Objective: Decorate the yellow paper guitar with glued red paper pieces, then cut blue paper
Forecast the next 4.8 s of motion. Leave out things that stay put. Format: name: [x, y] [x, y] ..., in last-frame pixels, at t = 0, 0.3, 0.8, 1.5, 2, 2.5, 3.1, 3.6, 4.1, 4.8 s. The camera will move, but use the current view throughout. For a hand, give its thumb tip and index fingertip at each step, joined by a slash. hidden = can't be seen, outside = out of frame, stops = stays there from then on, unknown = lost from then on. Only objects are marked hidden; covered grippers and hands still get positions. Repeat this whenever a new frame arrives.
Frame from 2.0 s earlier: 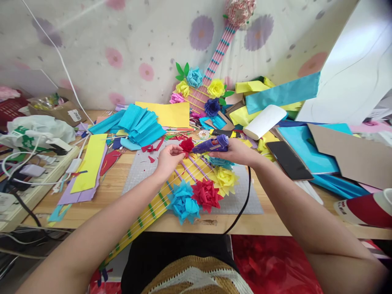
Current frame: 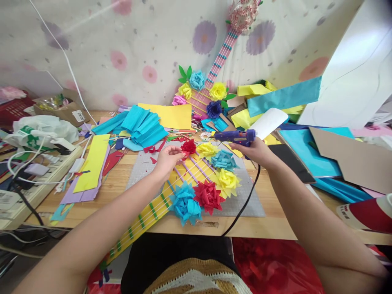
blue hot glue gun: [239, 136] [243, 149] stops
small red paper petal: [186, 154] [185, 154] [185, 154] [189, 154] [182, 149] [185, 148] stops
left hand: [189, 153]/[181, 151] [187, 152]/[180, 151] [187, 150]/[178, 149] [168, 143]/[161, 143] [168, 148]/[162, 147] [172, 151]/[166, 149] [184, 152]/[177, 148] [185, 153]/[179, 148] [187, 147]/[182, 145] [185, 153]/[180, 143]
right hand: [230, 145]/[230, 143] [234, 152]/[238, 157] [213, 145]/[217, 133] [195, 164]/[194, 159] [183, 156]/[179, 147] [186, 151]/[184, 152] [188, 149]/[187, 150] stops

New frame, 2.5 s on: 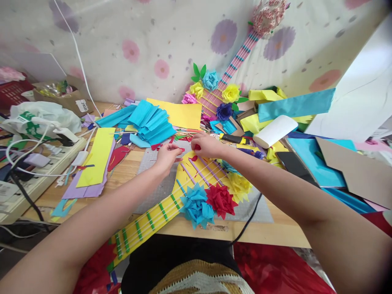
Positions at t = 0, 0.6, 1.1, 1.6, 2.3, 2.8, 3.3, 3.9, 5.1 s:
left hand: [184, 150]/[178, 148] [194, 152]/[187, 147] [195, 153]/[190, 147] [199, 147]/[193, 145] [196, 153]/[191, 143] [195, 152]/[190, 140] [188, 148]/[181, 137] [194, 161]/[191, 157] [179, 158]/[177, 162]
right hand: [196, 152]/[194, 152] [199, 149]/[197, 151] [201, 150]/[198, 151] [202, 149]/[199, 151] [202, 150]/[199, 151] [201, 149]/[199, 150] [208, 142]/[210, 144] [217, 143]/[220, 142] [235, 138]/[240, 145]

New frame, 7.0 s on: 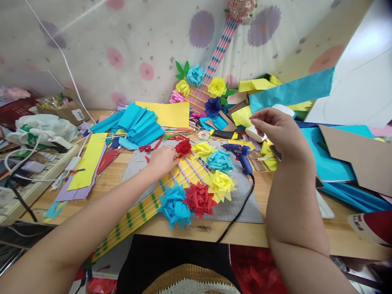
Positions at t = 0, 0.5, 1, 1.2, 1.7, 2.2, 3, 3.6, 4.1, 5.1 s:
small red paper petal: hidden [174, 153] [192, 153] [191, 152] [192, 155] [192, 155] [192, 154] [189, 155] [186, 155] [182, 157]
left hand: [179, 159]/[176, 160] [176, 156]/[174, 156] [194, 154]/[191, 155] [191, 153]/[190, 156] [190, 157]/[191, 158] [189, 157]/[189, 158] [182, 146]/[179, 154] [182, 157]/[182, 156] [182, 155]/[178, 154] [180, 161]/[182, 154]
right hand: [251, 121]/[251, 121] [235, 130]/[237, 126] [192, 152]/[195, 147] [194, 154]/[196, 147] [196, 156]/[194, 151] [196, 157]/[193, 152] [197, 156]/[194, 153] [194, 154]/[192, 155] [192, 157]/[193, 154] [187, 159]/[184, 154]

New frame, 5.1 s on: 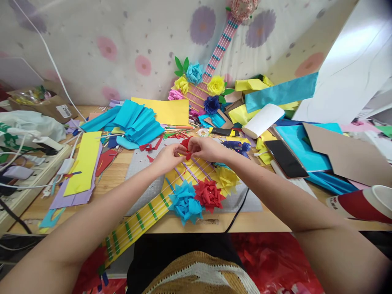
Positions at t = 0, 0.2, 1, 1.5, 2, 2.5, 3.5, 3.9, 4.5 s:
small red paper petal: [188, 155] [188, 155] [189, 156] [189, 156] [189, 154] [190, 155] [189, 154] [177, 149] [182, 150]
left hand: [186, 159]/[187, 152] [185, 159]/[185, 153] [187, 159]/[183, 153] [190, 159]/[179, 151] [189, 158]/[179, 152] [189, 157]/[182, 152] [185, 157]/[178, 149] [180, 150]/[170, 144] [187, 150]/[182, 149]
right hand: [194, 157]/[190, 152] [195, 157]/[190, 153] [195, 156]/[193, 153] [194, 158]/[192, 154] [192, 158]/[190, 152] [194, 158]/[191, 152] [196, 157]/[192, 152] [193, 159]/[191, 155] [193, 150]/[188, 142]

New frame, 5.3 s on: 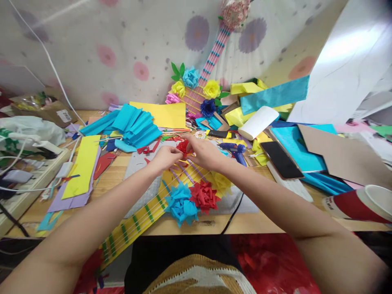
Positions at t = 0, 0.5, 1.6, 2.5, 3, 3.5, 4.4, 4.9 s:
blue hot glue gun: [236, 149] [236, 149] [220, 139] [213, 142] [212, 141] [228, 133] [233, 148] [236, 154]
small red paper petal: [183, 153] [174, 149] [187, 148] [187, 149] [187, 149] [177, 146] [175, 136] [172, 135]
left hand: [188, 157]/[184, 157] [176, 151]/[173, 150] [190, 149]/[184, 151] [188, 150]/[185, 152] [188, 150]/[187, 152] [179, 147]/[178, 147] [175, 135]/[172, 134] [175, 138]/[173, 136]
right hand: [189, 155]/[181, 140] [254, 133]/[252, 132] [215, 150]/[220, 148] [207, 152]/[210, 149] [206, 150]/[210, 148] [221, 143]/[224, 144] unknown

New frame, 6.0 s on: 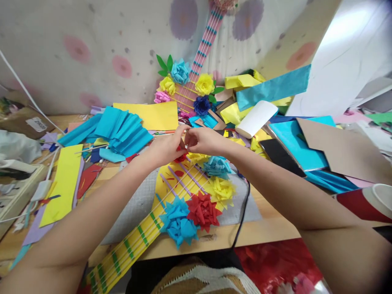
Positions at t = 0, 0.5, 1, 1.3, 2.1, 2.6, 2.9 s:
small red paper petal: [184, 140] [194, 140] [189, 142] [184, 147] [180, 150] stops
left hand: [184, 151]/[188, 131] [184, 147]/[185, 141] [181, 154]/[183, 156] [181, 156]/[183, 158] [180, 156]/[181, 157] stops
right hand: [190, 150]/[187, 147] [197, 141]/[195, 138] [192, 142]/[189, 137] [188, 146]/[184, 142] [184, 150]/[183, 145] [188, 149]/[182, 144] [188, 149]/[181, 144]

